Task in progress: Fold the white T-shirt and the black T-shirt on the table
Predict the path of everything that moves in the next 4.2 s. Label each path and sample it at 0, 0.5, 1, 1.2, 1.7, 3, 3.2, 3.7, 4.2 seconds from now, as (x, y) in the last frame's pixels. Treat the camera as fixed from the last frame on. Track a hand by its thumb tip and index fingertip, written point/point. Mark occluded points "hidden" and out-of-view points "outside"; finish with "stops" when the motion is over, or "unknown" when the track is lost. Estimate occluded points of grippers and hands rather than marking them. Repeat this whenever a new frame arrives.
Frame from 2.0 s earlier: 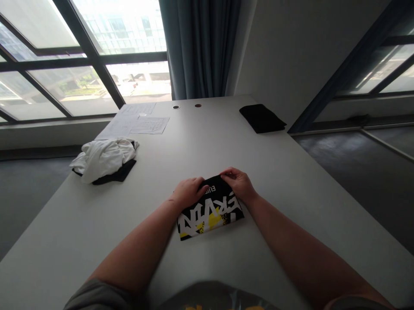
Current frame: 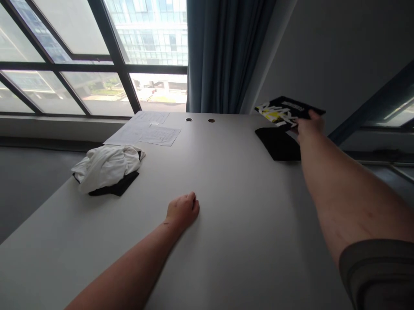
folded black T-shirt with white and yellow print: (289, 113) (287, 129) (286, 144) stops
left hand: (196, 201)/(194, 203) (196, 200)/(194, 202) (196, 200)/(195, 203) (196, 200)/(195, 202) (189, 196)/(188, 197) (178, 195)/(178, 194) (178, 195)/(177, 194) (177, 195)/(178, 194) (116, 179)/(108, 172)

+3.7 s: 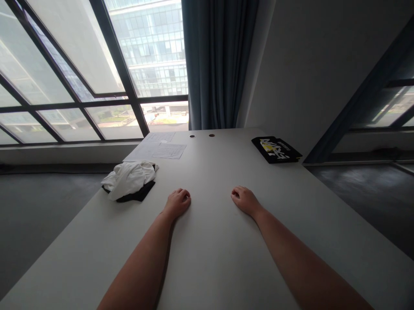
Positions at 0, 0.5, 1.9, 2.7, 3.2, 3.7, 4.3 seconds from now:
white T-shirt: (129, 179) (129, 178) (133, 178) (193, 203) (202, 214) (202, 212) (207, 200)
left hand: (188, 198)/(189, 198) (138, 187)/(132, 182) (160, 185)/(162, 182) (235, 257)/(234, 252) (199, 200)/(195, 189) (189, 193)/(194, 191) (193, 197)/(191, 193)
right hand: (233, 195)/(233, 197) (234, 195)/(233, 198) (233, 195)/(233, 198) (233, 191)/(233, 194) (214, 213)/(209, 201) (222, 202)/(218, 189) (233, 190)/(231, 184)

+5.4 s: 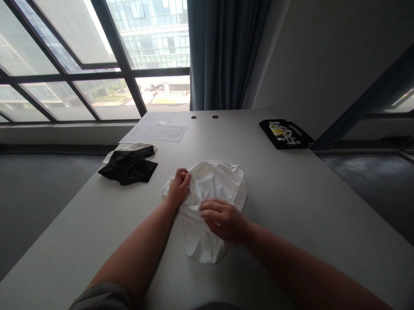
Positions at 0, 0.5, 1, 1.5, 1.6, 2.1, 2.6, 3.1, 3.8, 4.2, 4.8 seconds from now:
white T-shirt: (210, 201) (211, 206) (215, 212) (222, 211) (225, 206) (228, 198) (223, 204) (223, 204) (223, 200) (229, 198) (230, 198)
right hand: (204, 229)/(201, 230) (214, 198)/(212, 177) (224, 189)/(215, 175) (224, 183)/(219, 176) (227, 181)/(225, 174) (238, 178)/(238, 170) (233, 185)/(232, 182) (235, 182)/(232, 177) (240, 178)/(241, 169) (247, 176)/(248, 168) (247, 176)/(248, 167)

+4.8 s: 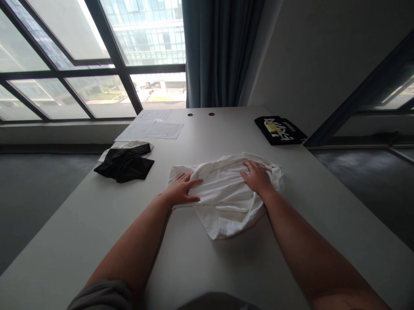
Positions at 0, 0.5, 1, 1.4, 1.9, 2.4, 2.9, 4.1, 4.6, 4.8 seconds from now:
white T-shirt: (226, 193) (228, 190) (230, 189) (233, 187) (234, 187) (235, 187) (238, 187) (242, 187) (249, 191) (254, 196)
left hand: (198, 200)/(202, 181) (199, 200)/(201, 175) (195, 182)/(195, 169) (203, 203)/(207, 181) (199, 202)/(208, 181) (199, 186)/(204, 183) (190, 172)/(190, 179) (200, 189)/(204, 188) (201, 193)/(197, 188) (194, 182)/(193, 173)
right hand: (242, 171)/(243, 163) (208, 210)/(204, 199) (214, 185)/(215, 188) (227, 172)/(228, 174) (216, 186)/(213, 179) (218, 186)/(217, 183) (204, 212)/(196, 202) (234, 175)/(231, 176) (244, 180)/(244, 169) (245, 183)/(248, 175)

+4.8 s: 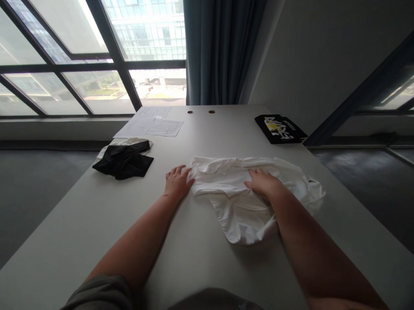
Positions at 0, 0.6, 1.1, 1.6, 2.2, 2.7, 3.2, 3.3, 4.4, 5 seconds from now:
white T-shirt: (254, 194) (239, 223) (240, 221) (236, 202) (229, 190) (232, 197) (238, 222) (240, 225) (233, 204) (216, 193)
left hand: (194, 180)/(192, 170) (198, 182)/(201, 176) (194, 181)/(196, 171) (217, 210)/(216, 188) (211, 205)/(212, 197) (207, 194)/(207, 199) (209, 196)/(208, 184) (206, 191)/(203, 179) (212, 177)/(202, 170) (206, 158)/(200, 150)
right hand: (244, 181)/(248, 173) (221, 197)/(226, 198) (212, 197)/(204, 185) (207, 172)/(209, 162) (218, 163)/(219, 153) (224, 166)/(230, 160) (226, 189)/(233, 189) (225, 181)/(230, 183) (224, 162)/(223, 154) (221, 157)/(226, 149)

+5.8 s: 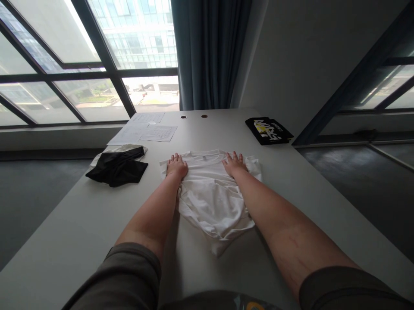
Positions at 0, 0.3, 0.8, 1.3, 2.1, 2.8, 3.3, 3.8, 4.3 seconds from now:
left hand: (184, 161)/(180, 155) (180, 162)/(176, 156) (177, 181)/(174, 182) (136, 187)/(133, 189) (176, 195)/(177, 184) (175, 197)/(177, 185) (174, 196)/(175, 185) (174, 196)/(175, 185) (180, 185)/(180, 175)

